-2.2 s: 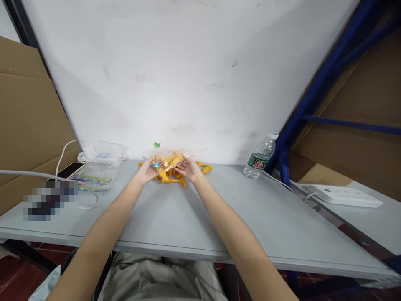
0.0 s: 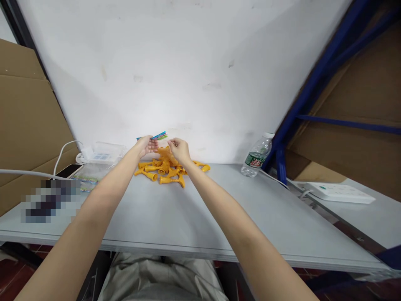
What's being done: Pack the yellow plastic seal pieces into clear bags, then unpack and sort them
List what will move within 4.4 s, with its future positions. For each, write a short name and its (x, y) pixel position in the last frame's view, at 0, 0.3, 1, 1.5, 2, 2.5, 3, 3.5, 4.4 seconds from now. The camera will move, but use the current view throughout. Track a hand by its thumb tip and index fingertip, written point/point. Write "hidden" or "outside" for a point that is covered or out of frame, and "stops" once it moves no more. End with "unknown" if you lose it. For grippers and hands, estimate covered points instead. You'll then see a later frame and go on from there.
clear plastic bag with colorful header: (160, 147) (159, 146) (138, 125) (159, 144) (168, 162) (168, 162) (163, 174) (165, 174) (171, 152)
bunch of yellow plastic pieces: (165, 156) (166, 154) (164, 167) stops
left hand: (154, 139)/(158, 141) (152, 132)/(156, 138) (130, 99)/(134, 110) (157, 152)/(158, 156) (155, 161)/(159, 162) (152, 162)/(154, 164) (150, 158)/(147, 167) (149, 159)/(151, 166) (161, 168)/(174, 159)
right hand: (169, 141)/(167, 144) (169, 133)/(167, 137) (172, 156)/(171, 158) (186, 156)/(174, 160) (179, 162)/(176, 160) (183, 161)/(183, 164) (179, 162)/(178, 166) (181, 162)/(185, 168) (191, 158)/(193, 157)

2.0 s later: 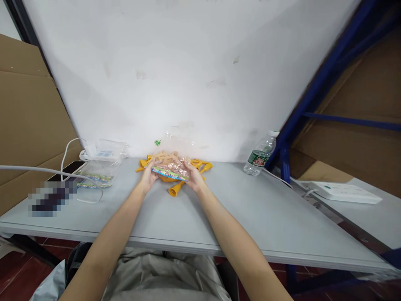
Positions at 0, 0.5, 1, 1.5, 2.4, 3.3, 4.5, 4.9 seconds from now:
clear plastic bag with colorful header: (171, 159) (171, 160) (166, 171) (168, 171) (174, 150) (104, 161) (99, 161) (99, 168)
left hand: (158, 159)/(162, 160) (154, 159)/(157, 162) (153, 156)/(150, 165) (151, 157)/(154, 163) (164, 166)/(176, 157) (109, 178)/(115, 172) (114, 171)/(112, 164) (129, 165)/(129, 156)
right hand: (182, 160)/(179, 158) (185, 159)/(185, 162) (182, 160)/(180, 164) (184, 160)/(188, 166) (194, 156)/(195, 155) (188, 161)/(188, 161) (176, 168)/(178, 171) (175, 170)/(178, 172)

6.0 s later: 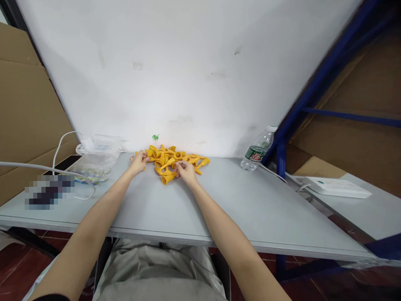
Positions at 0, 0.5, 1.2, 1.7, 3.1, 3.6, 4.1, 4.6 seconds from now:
yellow T-handled corkscrew piece: (145, 156) (160, 160) (157, 162) stops
left hand: (147, 158)/(148, 156) (162, 163)/(169, 161) (159, 163)/(161, 155) stops
right hand: (174, 163)/(175, 166) (178, 158)/(177, 152) (177, 157)/(176, 156) (178, 157)/(177, 156) (178, 156)/(176, 159) (177, 157)/(178, 155) (177, 157)/(178, 154) (178, 158)/(177, 158)

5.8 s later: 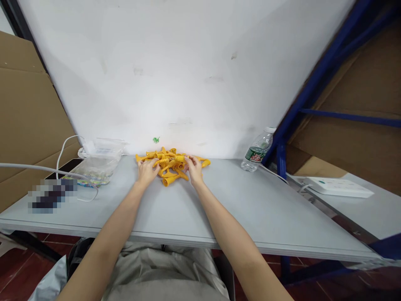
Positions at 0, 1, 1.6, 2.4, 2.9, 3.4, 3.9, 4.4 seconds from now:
yellow T-handled corkscrew piece: (157, 162) (153, 164) (148, 161) (140, 151) stops
yellow plastic sleeve: (180, 159) (169, 164) (207, 155) (215, 157) (212, 157) (208, 155) (212, 156) (213, 157)
left hand: (157, 164)/(159, 160) (152, 166)/(154, 163) (148, 166)/(152, 158) (142, 160)/(145, 154) stops
right hand: (184, 156)/(184, 157) (170, 167)/(171, 162) (202, 154)/(207, 156) (211, 157)/(214, 157) (207, 159)/(210, 159) (210, 157)/(213, 155) (210, 159)/(207, 158) (211, 160)/(208, 162)

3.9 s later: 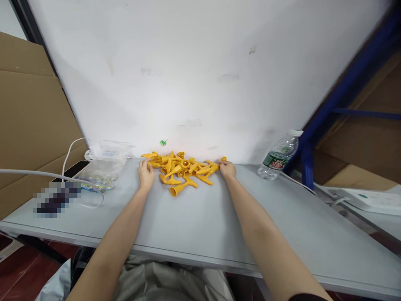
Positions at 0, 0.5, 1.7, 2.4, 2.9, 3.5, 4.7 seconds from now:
yellow T-handled corkscrew piece: (148, 156) (148, 157) (133, 161) stops
yellow T-handled corkscrew piece: hidden hidden (145, 169) (145, 169) (143, 165) (160, 163) (164, 166)
yellow plastic sleeve: hidden hidden (153, 158) (153, 158) (150, 155) (178, 164) (182, 165)
left hand: (149, 166)/(152, 160) (148, 167)/(151, 161) (132, 168)/(136, 163) (139, 163)/(140, 161) (145, 164)/(145, 165) (161, 165)/(163, 159) (166, 168)/(168, 161)
right hand: (221, 163)/(217, 163) (222, 165)/(218, 167) (228, 172)/(223, 168) (227, 171)/(223, 169) (229, 170)/(225, 167) (188, 168)/(187, 158) (187, 169)/(183, 161)

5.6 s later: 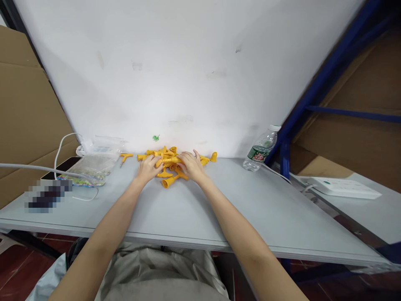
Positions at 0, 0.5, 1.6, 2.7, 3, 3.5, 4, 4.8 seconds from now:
yellow T-handled corkscrew piece: (159, 162) (148, 156) (133, 154) (135, 153) (133, 151) (129, 154) (129, 154) hidden
yellow plastic sleeve: (174, 160) (207, 151) (224, 161) (220, 157) stops
yellow T-shaped piece with sleeve: hidden hidden (146, 159) (146, 159) (146, 159) (146, 159) (146, 159) (142, 151)
left hand: (161, 163)/(161, 158) (150, 157)/(149, 154) (141, 158)/(138, 151) (138, 162)/(141, 156) (135, 163)/(138, 155) (131, 163)/(134, 160) (132, 161)/(136, 155) (143, 152)/(144, 144)
right hand: (179, 162)/(175, 158) (205, 155)/(206, 149) (218, 166)/(219, 164) (214, 163)/(215, 160) (217, 163)/(217, 160) stops

